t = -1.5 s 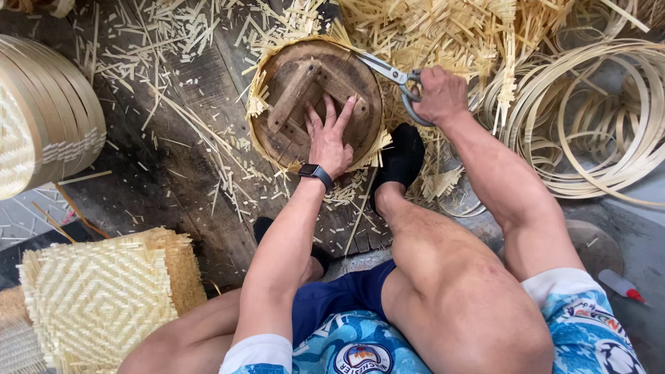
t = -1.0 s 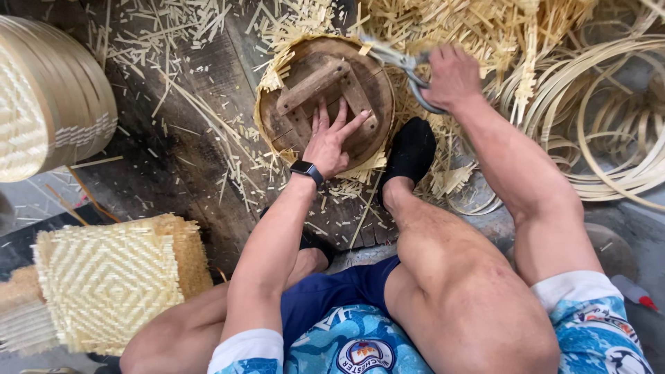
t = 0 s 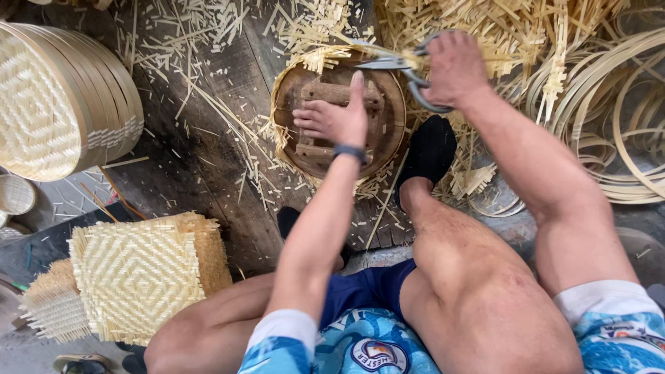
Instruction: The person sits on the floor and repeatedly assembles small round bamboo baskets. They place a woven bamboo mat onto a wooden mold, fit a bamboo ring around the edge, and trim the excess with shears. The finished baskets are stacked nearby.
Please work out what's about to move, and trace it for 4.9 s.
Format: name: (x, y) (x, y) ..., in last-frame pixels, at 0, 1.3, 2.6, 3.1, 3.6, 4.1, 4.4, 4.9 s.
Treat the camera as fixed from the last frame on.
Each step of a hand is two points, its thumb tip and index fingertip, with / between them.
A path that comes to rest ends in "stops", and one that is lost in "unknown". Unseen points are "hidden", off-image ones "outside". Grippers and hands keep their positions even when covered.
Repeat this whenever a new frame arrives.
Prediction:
large metal shears: (403, 63) (395, 53) (401, 65) (394, 57) (384, 57) (477, 28) (489, 23) (487, 25)
left hand: (356, 82)/(301, 106) (373, 132)/(335, 83) (375, 140)/(337, 102) (370, 159)/(350, 108) (357, 168)/(356, 114) (353, 165)/(355, 121) (329, 73)/(326, 76) (353, 54)/(342, 51)
right hand: (420, 83)/(441, 53) (417, 67)/(437, 39) (436, 62)/(441, 51) (427, 45)/(430, 41) (402, 67)/(417, 36) (462, 40)/(505, 20) (459, 75)/(479, 43) (395, 105)/(402, 105)

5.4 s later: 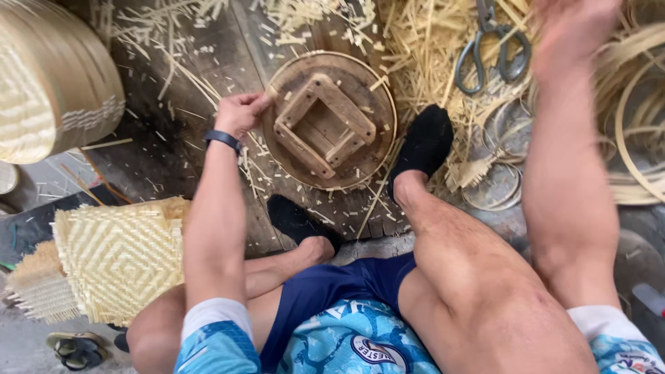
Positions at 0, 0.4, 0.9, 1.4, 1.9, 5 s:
round wooden mold: (328, 122) (326, 132) (328, 112) (324, 99) (305, 85) (318, 88)
round woven bamboo basket: (328, 122) (326, 133) (327, 112) (323, 100) (280, 89) hidden
left hand: (268, 96)/(264, 96) (265, 118)/(262, 127) (280, 146)/(285, 156) (326, 164)/(320, 166) (299, 160)/(272, 156) (105, 161)/(83, 163)
right hand: outside/(531, 11) (380, 119)/(391, 108) (391, 96)/(398, 87) (394, 105)/(401, 107) (316, 102)/(318, 72) (421, 97)/(431, 109)

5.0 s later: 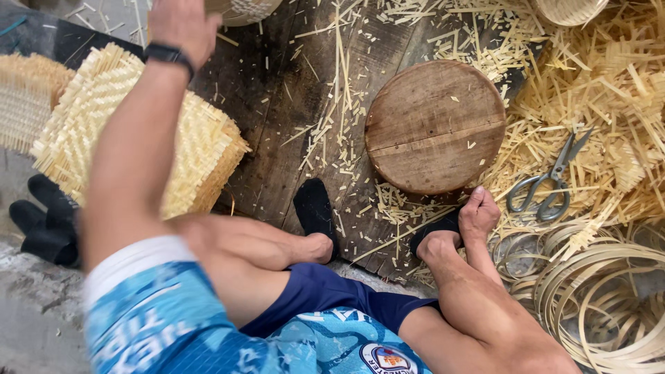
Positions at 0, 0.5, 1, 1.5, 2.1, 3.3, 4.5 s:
square woven bamboo mat: (130, 130) (132, 132) (113, 119) (439, 141) (438, 133) (449, 147) (441, 171)
left hand: (217, 20)/(197, 3) (198, 188)/(160, 158) (150, 154)/(144, 158) (376, 199)/(394, 180) (354, 114)/(347, 112) (358, 131)/(346, 117) (548, 181)/(586, 180)
right hand: (479, 187)/(474, 200) (477, 186)/(472, 195) (479, 184)/(472, 191) (523, 175)/(488, 167) (480, 160)/(516, 156) (467, 195)/(495, 176) (527, 310)/(570, 271)

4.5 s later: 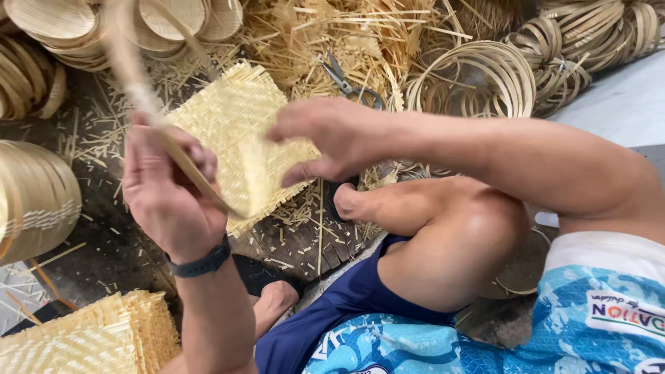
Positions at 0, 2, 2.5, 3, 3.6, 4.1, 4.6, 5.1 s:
square woven bamboo mat: (231, 143) (231, 143) (231, 143) (240, 163) (233, 136) (236, 141) (237, 137) (246, 138)
bamboo ring: (182, 99) (245, 165) (249, 168) (256, 157) (243, 151) (252, 161) (254, 155) (254, 156)
left hand: (133, 133)/(146, 110) (182, 199)/(183, 209) (188, 200)/(181, 204) (195, 189)/(191, 189) (194, 184)/(188, 184) (204, 105)/(202, 100) stops

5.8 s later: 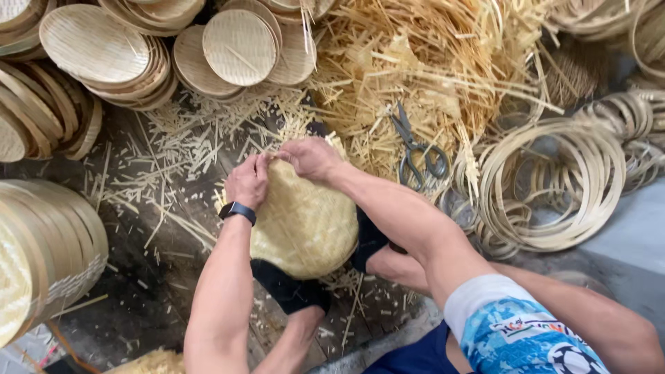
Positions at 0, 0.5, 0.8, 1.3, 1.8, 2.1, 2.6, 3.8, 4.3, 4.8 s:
large metal shears: (412, 146) (412, 146) (412, 146) (412, 146) (412, 146) (412, 146) (412, 146) (412, 146) (400, 161) (396, 172)
square woven bamboo mat: (298, 213) (302, 215) (297, 214) (298, 211) (299, 213) (282, 190) (289, 218) (305, 225) (311, 233) (299, 226)
bamboo ring: (298, 215) (302, 216) (297, 215) (298, 212) (300, 215) (283, 192) (290, 220) (305, 225) (311, 232) (299, 225)
left hand: (264, 156)/(263, 167) (267, 155)/(267, 165) (263, 154)/(261, 160) (224, 199)/(237, 213) (235, 201)/(238, 202) (215, 224)/(205, 230) (216, 250)/(233, 242) (298, 253)/(265, 236) (336, 210)/(286, 212) (335, 224)/(308, 199)
right hand: (282, 154)/(281, 154) (319, 148)/(325, 162) (314, 147)/(325, 156) (230, 181)/(266, 177) (269, 193)/(264, 181) (414, 158)/(430, 146) (337, 186)/(334, 187) (316, 228)/(299, 203) (401, 185)/(412, 166) (402, 204)/(406, 191)

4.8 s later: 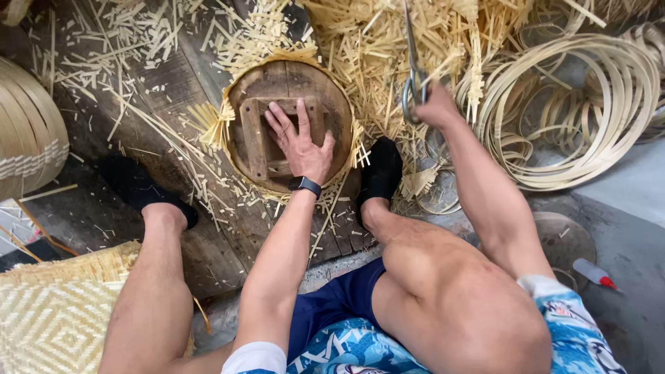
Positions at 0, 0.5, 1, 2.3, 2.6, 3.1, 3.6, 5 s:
large metal shears: (415, 75) (368, 102) (353, 82) (345, 72) (353, 86) (362, 87) (347, 83) (353, 89)
round wooden mold: (289, 125) (286, 127) (286, 125) (292, 127) (289, 136) (292, 138) (290, 140) (277, 135)
square woven bamboo mat: (288, 127) (287, 127) (287, 126) (291, 129) (286, 137) (289, 138) (287, 141) (274, 136)
bamboo ring: (288, 126) (287, 126) (287, 125) (291, 128) (288, 136) (289, 137) (287, 140) (274, 135)
left hand: (330, 131)/(301, 97) (328, 134)/(298, 100) (327, 140)/(299, 101) (308, 174)/(328, 135) (333, 143)/(291, 119) (328, 163)/(304, 120) (319, 175)/(307, 129) (318, 152)/(293, 103)
right hand: (412, 117)/(420, 102) (380, 119)/(393, 105) (365, 91)/(378, 76) (370, 83)/(376, 68) (377, 98)/(379, 83) (372, 97)/(382, 78) (359, 99)/(371, 75) (359, 98)/(370, 77)

